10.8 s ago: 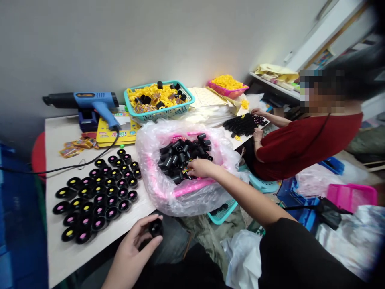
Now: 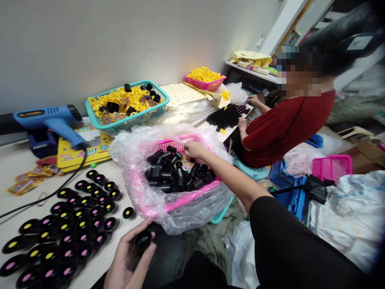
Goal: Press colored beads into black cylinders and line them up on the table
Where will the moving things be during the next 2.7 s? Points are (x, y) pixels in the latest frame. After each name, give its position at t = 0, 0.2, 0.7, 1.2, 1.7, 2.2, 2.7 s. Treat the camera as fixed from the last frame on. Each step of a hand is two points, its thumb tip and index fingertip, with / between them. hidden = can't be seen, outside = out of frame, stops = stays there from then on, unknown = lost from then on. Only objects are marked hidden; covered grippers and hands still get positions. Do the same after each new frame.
black cylinder: (143, 240) (139, 241) (136, 257) (128, 267) (135, 269) (122, 284) (115, 252)
pink bead: hidden hidden (141, 251) (132, 264) (125, 260) (120, 256) (114, 252)
left hand: (149, 243)/(144, 225) (143, 252)/(140, 228) (136, 270)/(134, 246) (132, 277)/(131, 254) (134, 285)/(138, 256) (118, 282)/(128, 282) (93, 282)/(94, 244)
right hand: (186, 150)/(186, 152) (173, 163)/(172, 168) (139, 258)/(128, 261) (121, 285)/(126, 265) outside/(139, 250) outside/(113, 262) (104, 270)/(95, 258)

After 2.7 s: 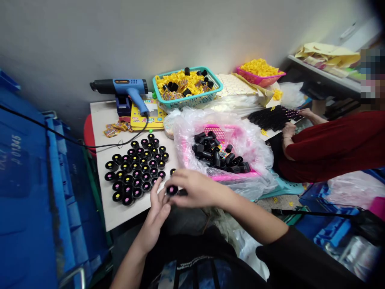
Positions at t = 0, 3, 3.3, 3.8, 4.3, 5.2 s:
black cylinder: (172, 190) hidden hidden (171, 162) stops
black cylinder: hidden hidden hidden hidden (194, 188) (181, 206)
pink bead: (171, 190) hidden hidden (171, 162) stops
right hand: (173, 194)/(166, 186) (231, 144)/(227, 143) (218, 143)/(216, 142) (213, 138)/(212, 138) (224, 144)/(218, 144) (181, 210)/(184, 194)

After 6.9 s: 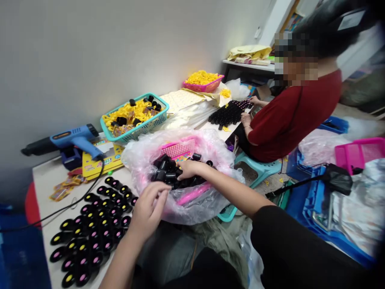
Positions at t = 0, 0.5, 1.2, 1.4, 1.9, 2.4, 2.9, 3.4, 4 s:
black cylinder: hidden (165, 169) (171, 192) (172, 192) (172, 192) (172, 191) (165, 196) (162, 219) (129, 267)
yellow bead: hidden hidden hidden hidden hidden hidden (176, 166) (163, 217) (131, 266)
left hand: (164, 194)/(170, 191) (169, 177)/(163, 158) (172, 193)/(174, 184) (173, 194)/(174, 185) (174, 194)/(174, 184) (174, 193)/(173, 185) (167, 200)/(163, 188) (163, 228)/(162, 205) (127, 271)/(123, 236)
right hand: (180, 173)/(178, 165) (174, 153)/(170, 159) (181, 162)/(177, 163) (186, 166)/(180, 164) (187, 157)/(189, 156) (187, 158)/(189, 160) (177, 163)/(176, 165) (164, 216)/(163, 219) (132, 273)/(141, 244)

